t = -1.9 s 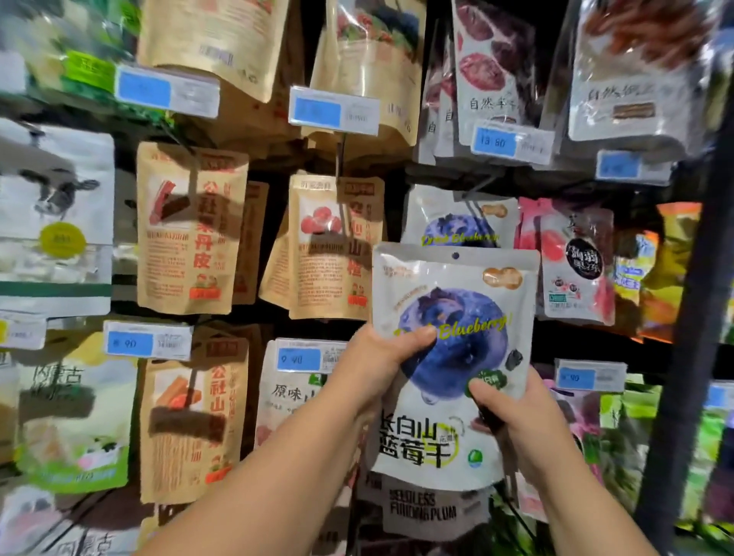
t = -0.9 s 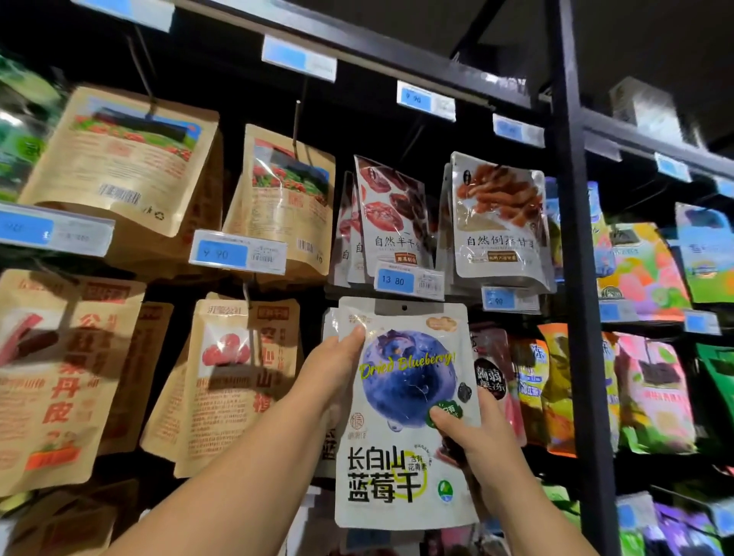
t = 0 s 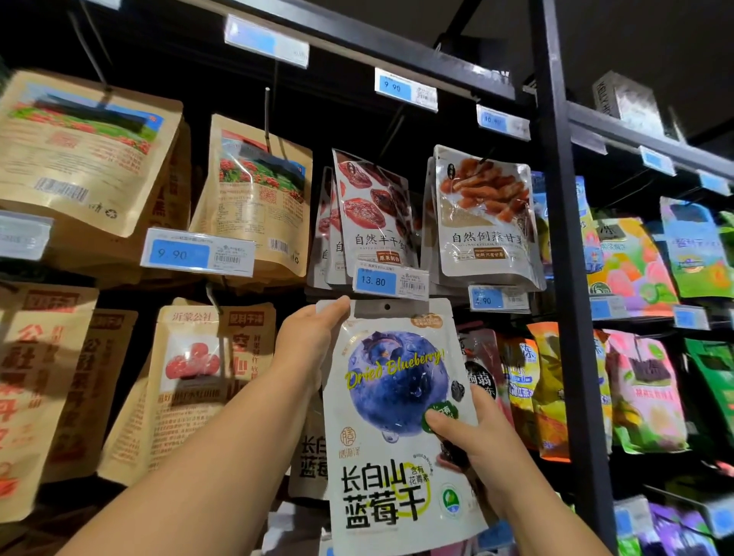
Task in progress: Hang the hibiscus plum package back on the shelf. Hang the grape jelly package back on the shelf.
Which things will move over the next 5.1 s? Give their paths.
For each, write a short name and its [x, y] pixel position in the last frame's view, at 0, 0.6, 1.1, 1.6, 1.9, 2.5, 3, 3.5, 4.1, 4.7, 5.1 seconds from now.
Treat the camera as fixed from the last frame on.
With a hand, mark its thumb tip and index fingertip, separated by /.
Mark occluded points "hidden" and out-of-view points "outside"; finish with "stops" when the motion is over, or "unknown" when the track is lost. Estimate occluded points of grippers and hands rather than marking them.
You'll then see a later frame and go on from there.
white dried blueberry pouch: [399, 424] [402, 422] [395, 423] [378, 411] [369, 407] [363, 395] stops
left hand: [352, 300]/[351, 312] [358, 293]/[352, 303] [350, 303]/[342, 316] [342, 317]/[338, 325] [352, 339]/[335, 347] [341, 353]/[310, 353] [410, 467]/[372, 427] outside unknown
right hand: [424, 414]/[432, 381] [427, 411]/[433, 379] [414, 417]/[422, 385] [401, 414]/[412, 395] [387, 416]/[405, 404] [380, 428]/[406, 416] [441, 501]/[447, 477] outside unknown

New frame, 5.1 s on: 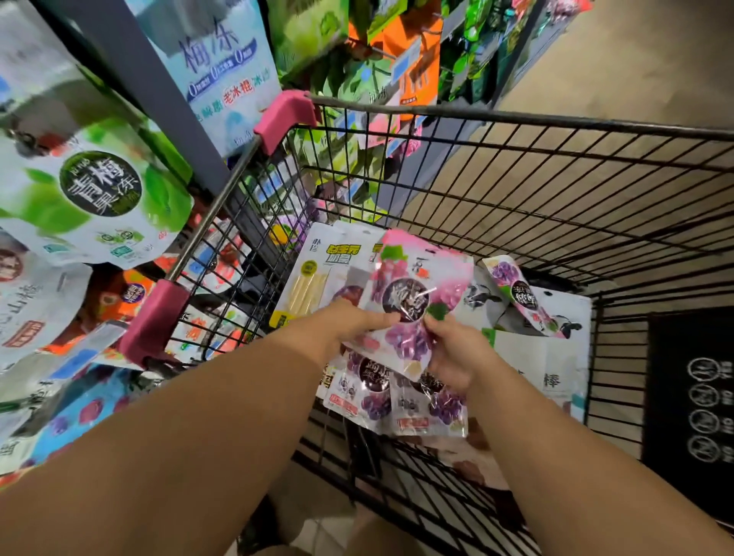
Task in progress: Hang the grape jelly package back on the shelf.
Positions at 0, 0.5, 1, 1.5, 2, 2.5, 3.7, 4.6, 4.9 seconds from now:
pink grape jelly pouch: [409, 304] [390, 253] [380, 249] [342, 232] outside hidden hidden hidden hidden
pink grape jelly pouch: [430, 399] [427, 376] [423, 382] [454, 295] [373, 122] hidden hidden hidden hidden
left hand: [410, 311]/[370, 309] [412, 285]/[388, 279] [393, 275]/[357, 257] [377, 259]/[337, 243] [292, 169]/[300, 204] unknown
right hand: [419, 322]/[407, 314] [432, 354]/[458, 359] [422, 373]/[463, 372] [461, 296]/[464, 294] [413, 96]/[402, 100] outside unknown

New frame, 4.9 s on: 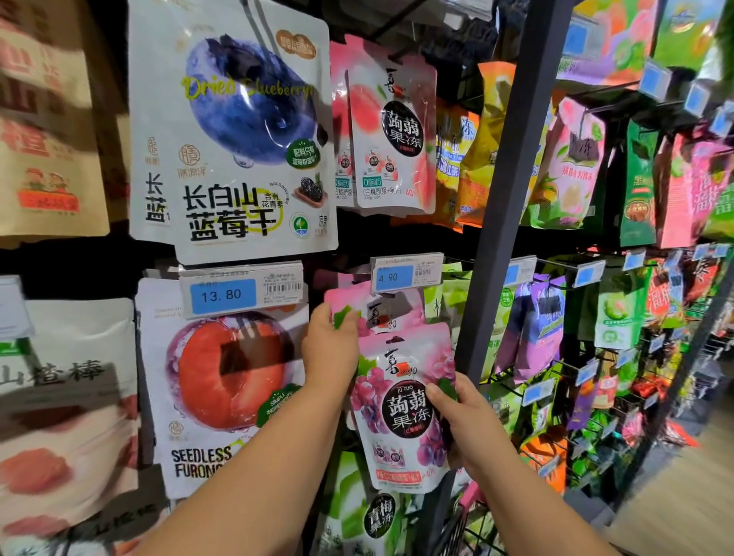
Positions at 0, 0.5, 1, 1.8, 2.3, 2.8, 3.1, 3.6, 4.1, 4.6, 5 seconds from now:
pink grape jelly pouch: [376, 311] [361, 301] [361, 301] hidden hidden hidden hidden hidden hidden hidden hidden
pink grape jelly pouch: [405, 408] [411, 393] [405, 367] [387, 356] [372, 344] stops
left hand: [350, 309]/[338, 304] [390, 347]/[335, 299] [379, 305]/[380, 314] [360, 288]/[357, 303] [356, 300]/[346, 315] [366, 355]/[324, 349] [370, 422]/[338, 429] outside outside outside outside
right hand: [426, 383]/[423, 371] [430, 371]/[424, 365] [418, 342]/[411, 339] [402, 335]/[401, 350] [391, 328]/[389, 345] [381, 366]/[391, 376] [398, 430]/[410, 411] outside outside outside outside

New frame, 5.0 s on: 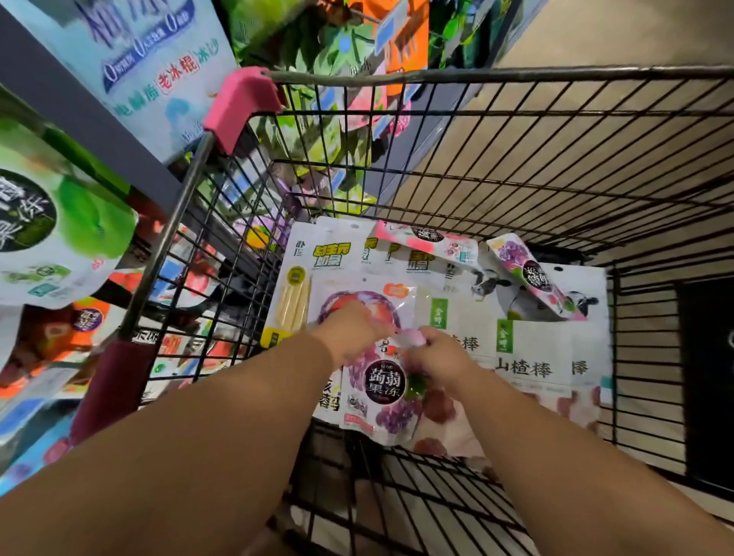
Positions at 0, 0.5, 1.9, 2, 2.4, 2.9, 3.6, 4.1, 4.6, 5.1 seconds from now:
pink grape jelly pouch: [384, 384] [418, 321] [427, 269] [426, 262] [390, 232] [369, 167] hidden hidden hidden hidden
pink grape jelly pouch: [534, 276] [534, 276] [548, 245] [549, 235] [534, 210] [492, 215] hidden hidden hidden hidden
left hand: [407, 321]/[382, 323] [420, 319]/[384, 288] [426, 300]/[422, 283] [430, 290]/[420, 275] [423, 243]/[376, 247] [374, 176]/[389, 222] unknown
right hand: [406, 356]/[404, 344] [437, 292]/[433, 285] [566, 254]/[554, 255] [576, 241]/[566, 235] [604, 188]/[579, 191] [555, 139]/[521, 180] unknown

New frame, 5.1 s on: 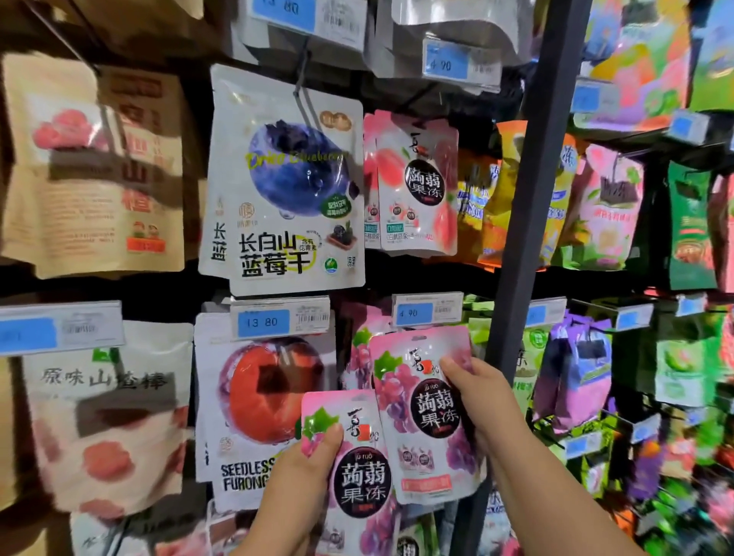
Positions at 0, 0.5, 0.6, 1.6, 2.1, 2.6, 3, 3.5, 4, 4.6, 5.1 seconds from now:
pink grape jelly pouch: [356, 479] [334, 496] [330, 500] [337, 508] [388, 463] [423, 412] [421, 402] [412, 397] [403, 397] [405, 387] [399, 389]
pink grape jelly pouch: [429, 413] [409, 396] [402, 393] [381, 375] [359, 328] [359, 328] hidden hidden hidden hidden hidden
left hand: [336, 419]/[344, 450] [317, 432]/[322, 464] [313, 435]/[318, 469] [313, 439]/[320, 469] [371, 395]/[373, 409] [401, 357]/[396, 366] [389, 322]/[375, 334] [382, 320]/[371, 331] [370, 330]/[363, 340] [386, 396]/[356, 386] [455, 540]/[423, 536]
right hand: [436, 360]/[433, 372] [429, 348]/[438, 381] [425, 346]/[434, 376] [406, 360]/[427, 361] [400, 406]/[397, 399] [424, 365]/[427, 372] [422, 351]/[427, 368] [419, 357]/[419, 365] [411, 357]/[418, 369] [423, 408]/[450, 409] [509, 547]/outside

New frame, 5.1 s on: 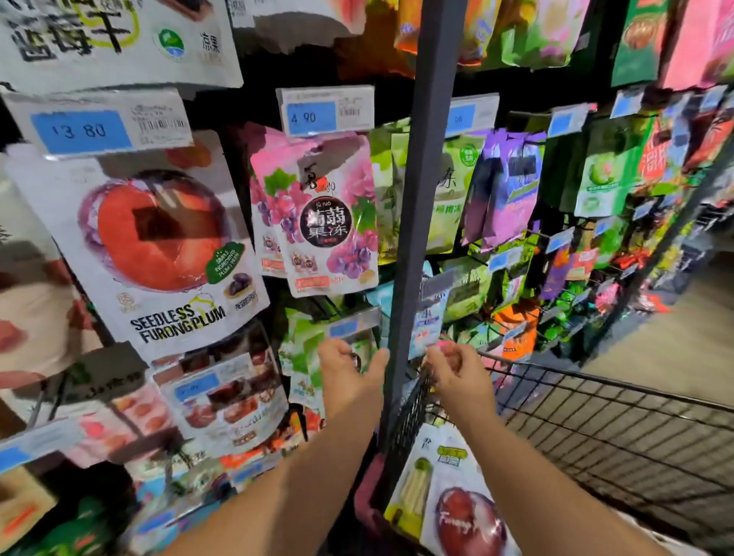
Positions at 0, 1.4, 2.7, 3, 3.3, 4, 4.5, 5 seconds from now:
white hibiscus plum pouch: [468, 522] [468, 522] outside outside outside [213, 436] [223, 328] [223, 293]
left hand: [383, 347]/[354, 349] outside outside outside outside outside/[11, 350] [62, 232]/[61, 221] [87, 183]/[84, 178]
right hand: [431, 345]/[438, 353] outside outside outside outside [108, 416]/[168, 345] [134, 217]/[186, 209] [177, 180]/[194, 181]

